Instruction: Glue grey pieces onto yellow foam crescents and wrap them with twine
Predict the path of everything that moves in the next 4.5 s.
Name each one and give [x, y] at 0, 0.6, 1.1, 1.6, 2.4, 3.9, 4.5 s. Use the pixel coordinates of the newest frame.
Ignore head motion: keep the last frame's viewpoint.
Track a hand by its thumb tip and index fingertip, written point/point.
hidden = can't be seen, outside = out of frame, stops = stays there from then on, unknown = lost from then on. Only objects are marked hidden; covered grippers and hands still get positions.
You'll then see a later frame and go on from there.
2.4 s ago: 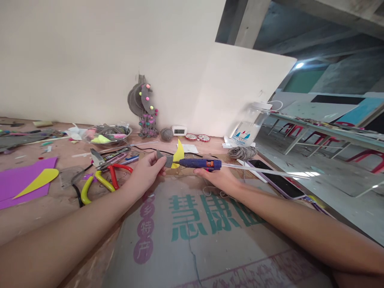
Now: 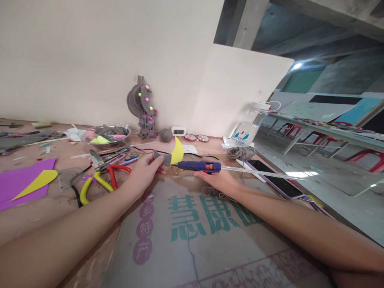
blue hot glue gun: [200, 166] [200, 165] [201, 163] [209, 146] [206, 142] stops
yellow foam crescent partly wrapped in grey twine: [173, 158] [174, 158] [175, 160] [177, 161] [180, 162] [178, 158] [179, 154]
loose strand of grey twine: [214, 194] [214, 194] [214, 194] [214, 194] [214, 194] [214, 194] [178, 181]
left hand: [167, 155]/[164, 162] [167, 157]/[163, 163] [168, 158]/[164, 165] [169, 159]/[165, 167] [170, 160]/[166, 168] [173, 165]/[175, 161] [173, 167]/[176, 160]
right hand: [193, 172]/[195, 168] [193, 171]/[196, 167] [194, 169]/[198, 167] [206, 151]/[204, 156] [211, 150]/[210, 143] [188, 175]/[186, 170] [182, 185]/[182, 181]

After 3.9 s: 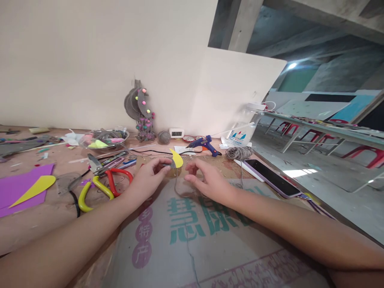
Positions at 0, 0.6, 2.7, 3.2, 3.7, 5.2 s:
yellow foam crescent partly wrapped in grey twine: [176, 160] [177, 157] [177, 170] [179, 175] [181, 179] [184, 175]
loose strand of grey twine: [185, 194] [177, 183] [196, 163] [197, 163] [197, 165] [193, 167]
left hand: [171, 167]/[173, 163] [171, 170]/[174, 162] [169, 164]/[168, 155] [169, 165]/[162, 176] [172, 168]/[164, 178] [175, 174]/[178, 163]
right hand: [186, 177]/[184, 172] [180, 187]/[180, 183] [196, 162]/[192, 163] [196, 162]/[195, 164] [196, 163]/[195, 166] [193, 169]/[186, 162]

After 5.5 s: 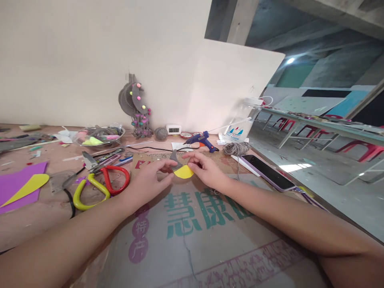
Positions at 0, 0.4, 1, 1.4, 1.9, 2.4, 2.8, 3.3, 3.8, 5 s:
yellow foam crescent partly wrapped in grey twine: [181, 170] [181, 170] [181, 170] [178, 177] [178, 181] [178, 181] [177, 179] [180, 173] [179, 174] [182, 165]
loose strand of grey twine: [190, 163] [190, 163] [190, 163] [184, 170] [183, 174] [183, 173] hidden hidden hidden hidden
left hand: [172, 174]/[177, 166] [170, 173]/[176, 167] [169, 172]/[177, 166] [171, 167]/[170, 160] [172, 169]/[174, 162] [172, 169]/[175, 162] [169, 166]/[169, 157] [172, 174]/[176, 167] [171, 173]/[175, 168] [166, 160]/[165, 164]
right hand: [190, 164]/[183, 159] [190, 164]/[183, 160] [190, 164]/[183, 160] [185, 171]/[178, 168] [184, 173]/[184, 175] [184, 172]/[185, 175] [182, 176]/[183, 180] [184, 169]/[185, 174] [184, 170]/[185, 175] [189, 161]/[191, 168]

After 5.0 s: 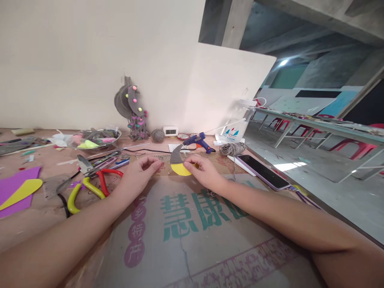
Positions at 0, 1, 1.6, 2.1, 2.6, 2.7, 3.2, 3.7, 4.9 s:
yellow foam crescent partly wrapped in grey twine: [178, 166] [177, 169] [177, 170] [176, 171] [174, 176] [175, 177] [176, 176] [176, 180] [179, 174]
left hand: [162, 161]/[161, 166] [163, 166]/[160, 164] [164, 165]/[161, 163] [157, 164]/[162, 161] [167, 167]/[167, 171] [167, 167]/[166, 173] stops
right hand: [185, 163]/[187, 170] [184, 165]/[185, 171] [183, 166]/[185, 172] [182, 167]/[183, 173] [180, 172]/[181, 177] [180, 171]/[182, 176] [182, 166]/[183, 172] [180, 171]/[180, 175] [186, 161]/[184, 165]

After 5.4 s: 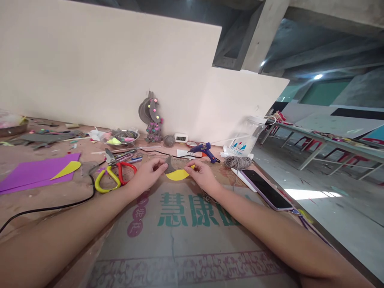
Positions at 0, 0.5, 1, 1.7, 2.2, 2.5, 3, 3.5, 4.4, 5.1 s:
blue hot glue gun: [203, 149] [203, 149] [203, 149] [203, 149] [203, 149] [208, 145] [210, 161] [203, 171] [199, 174] [199, 174]
right hand: [185, 168]/[185, 169] [189, 167]/[185, 158] [190, 165]/[186, 158] [210, 155]/[209, 156] [205, 156]/[205, 153] [205, 152]/[206, 154] [201, 167]/[201, 168] [194, 176]/[197, 179] [191, 179]/[196, 179] [191, 180]/[197, 179]

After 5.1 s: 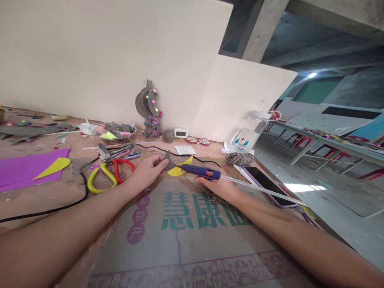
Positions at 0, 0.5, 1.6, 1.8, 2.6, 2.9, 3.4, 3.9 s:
blue hot glue gun: [202, 171] [202, 171] [202, 172] [201, 171] [201, 171] [201, 171] [205, 167] [208, 147]
right hand: [195, 178]/[201, 177] [195, 179]/[201, 177] [195, 178]/[202, 177] [195, 178]/[203, 177] [194, 178]/[203, 178] [195, 177]/[204, 178] [199, 172]/[200, 170] [204, 152]/[206, 150]

